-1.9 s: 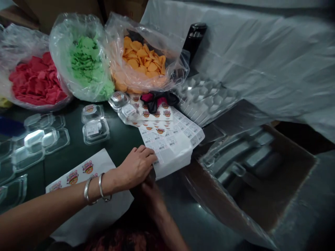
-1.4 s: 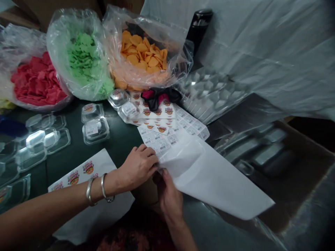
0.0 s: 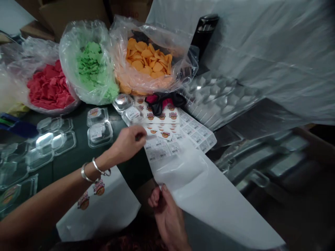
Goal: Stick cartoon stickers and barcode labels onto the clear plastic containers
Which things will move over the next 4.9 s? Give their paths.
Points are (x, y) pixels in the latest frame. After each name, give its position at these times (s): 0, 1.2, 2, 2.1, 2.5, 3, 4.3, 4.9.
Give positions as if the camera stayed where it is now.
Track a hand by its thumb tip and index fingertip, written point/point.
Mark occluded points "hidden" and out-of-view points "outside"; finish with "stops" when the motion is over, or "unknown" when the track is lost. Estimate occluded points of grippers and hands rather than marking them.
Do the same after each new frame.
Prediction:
barcode label sheet: (196, 183) (162, 150) stops
cartoon sticker sheet: (99, 206) (99, 206) (99, 206) (99, 206) (99, 206) (99, 206) (77, 162) (94, 173)
clear plastic clamshell container: (17, 197) (17, 197) (17, 197) (17, 197) (17, 197) outside outside (39, 143)
small white barcode label: (146, 136) (89, 194) (27, 225) (32, 224) (43, 217) (46, 214) (24, 181) (59, 145)
cartoon burger sticker: (99, 188) (99, 188) (99, 188) (99, 188) (99, 188) hidden (87, 158) (104, 157)
cartoon burger sticker: (83, 202) (83, 202) (83, 202) (83, 202) (83, 202) hidden (75, 162) (91, 158)
left hand: (141, 137)/(144, 138) (37, 220)/(44, 216) outside outside outside outside/(2, 235) outside (34, 156)/(31, 133)
right hand: (164, 184)/(156, 191) (56, 208)/(63, 227) outside outside (24, 249)/outside outside (88, 183)/(72, 172) (105, 135)/(99, 125)

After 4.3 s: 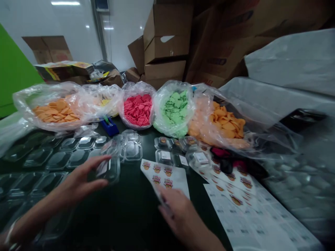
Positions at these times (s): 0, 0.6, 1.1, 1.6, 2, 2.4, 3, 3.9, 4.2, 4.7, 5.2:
cartoon sticker sheet: (166, 185) (160, 201) (171, 195) (183, 188) (190, 219) (201, 250) (163, 227) (173, 219) (170, 224) outside outside
clear plastic clamshell container: (108, 162) (135, 148) (156, 139) (166, 142) (168, 151) (164, 149) stops
clear plastic clamshell container: (66, 196) (66, 196) (66, 196) (66, 196) (66, 196) (66, 196) (66, 196) (105, 203) (104, 199) stops
small white barcode label: (103, 167) (135, 151) hidden hidden hidden (161, 152) stops
cartoon burger sticker: (169, 183) (167, 187) hidden hidden hidden hidden (164, 207) hidden hidden (182, 242) (184, 246)
cartoon burger sticker: (156, 180) (155, 181) hidden hidden hidden hidden (150, 210) hidden hidden hidden hidden
left hand: (107, 180)/(112, 159) (139, 160)/(142, 142) (157, 143)/(158, 129) (169, 146)/(172, 135) (171, 159)/(174, 147) (171, 197)/(173, 195) (136, 222)/(135, 226) (92, 233)/(113, 196) (108, 233)/(120, 200) (170, 242)/(174, 230) outside
right hand: (163, 209)/(156, 189) (172, 164)/(171, 154) unknown

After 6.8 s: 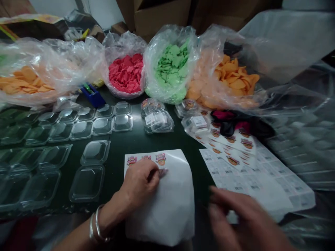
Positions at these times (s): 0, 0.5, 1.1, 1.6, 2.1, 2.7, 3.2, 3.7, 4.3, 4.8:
barcode label sheet: (243, 183) (243, 183) (243, 183) (243, 183) (243, 183) (243, 183) (243, 183) (264, 196) (277, 217) (252, 199)
cartoon burger sticker: (162, 172) (142, 174) (114, 174) (85, 149) (87, 150) hidden hidden (90, 152) stops
left hand: (154, 170)/(155, 176) (134, 176)/(138, 179) (104, 169)/(105, 174) (71, 146)/(86, 147) (74, 145)/(88, 148) (78, 144)/(87, 144) (147, 167)/(150, 167) (221, 202)/(230, 206) (229, 197)/(221, 197) (232, 199)/(226, 198)
right hand: (198, 197)/(197, 180) (144, 171)/(147, 191) (113, 183)/(111, 182) (105, 175)/(102, 175) (104, 175)/(101, 176) (89, 164)/(85, 159) (228, 239)/outside (264, 230)/(243, 225) (246, 213)/(231, 220) (237, 216)/(221, 225)

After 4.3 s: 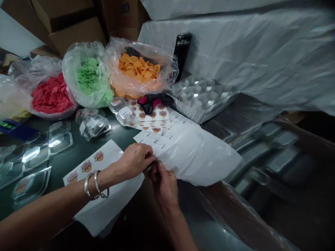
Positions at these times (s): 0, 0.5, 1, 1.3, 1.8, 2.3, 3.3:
barcode label sheet: (186, 153) (176, 150) (180, 157) (174, 158) (160, 145) stops
clear plastic clamshell container: (27, 193) (27, 193) (27, 193) (27, 193) (27, 193) (27, 193) (34, 204)
small white barcode label: hidden hidden (153, 159) (143, 137) (134, 188) (56, 223) (50, 209)
left hand: (153, 157)/(150, 160) (151, 158)/(150, 159) (148, 158)/(149, 163) (136, 134)/(139, 136) (106, 201)/(112, 194) outside outside
right hand: (159, 161)/(157, 172) (157, 167)/(154, 180) (158, 167)/(153, 180) (159, 172)/(152, 174) (117, 185)/(125, 204) (40, 244)/(37, 235) (20, 236)/(13, 233)

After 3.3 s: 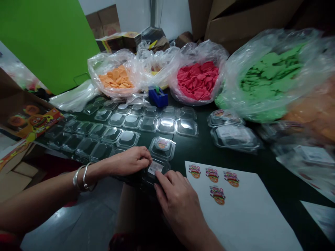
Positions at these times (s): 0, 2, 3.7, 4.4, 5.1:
cartoon sticker sheet: (238, 209) (209, 217) (198, 203) stops
clear plastic clamshell container: (159, 160) (239, 124) stops
small white barcode label: (155, 168) (237, 130) stops
cartoon burger sticker: (218, 195) (225, 212) (210, 171) (210, 162) (187, 121)
left hand: (148, 160)/(151, 166) (212, 221)/(226, 208) (209, 169)/(205, 171) (210, 161)/(205, 163) (181, 124)/(181, 123)
right hand: (159, 183)/(155, 175) outside unknown

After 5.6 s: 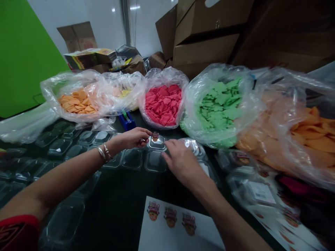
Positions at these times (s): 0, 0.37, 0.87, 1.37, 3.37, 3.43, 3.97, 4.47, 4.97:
left hand: (151, 140)/(156, 136) (154, 141)/(160, 138) (155, 142)/(158, 141) (152, 141)/(157, 139) outside outside outside outside outside
right hand: (165, 152)/(163, 145) (174, 145)/(174, 141) (163, 140)/(159, 142) unknown

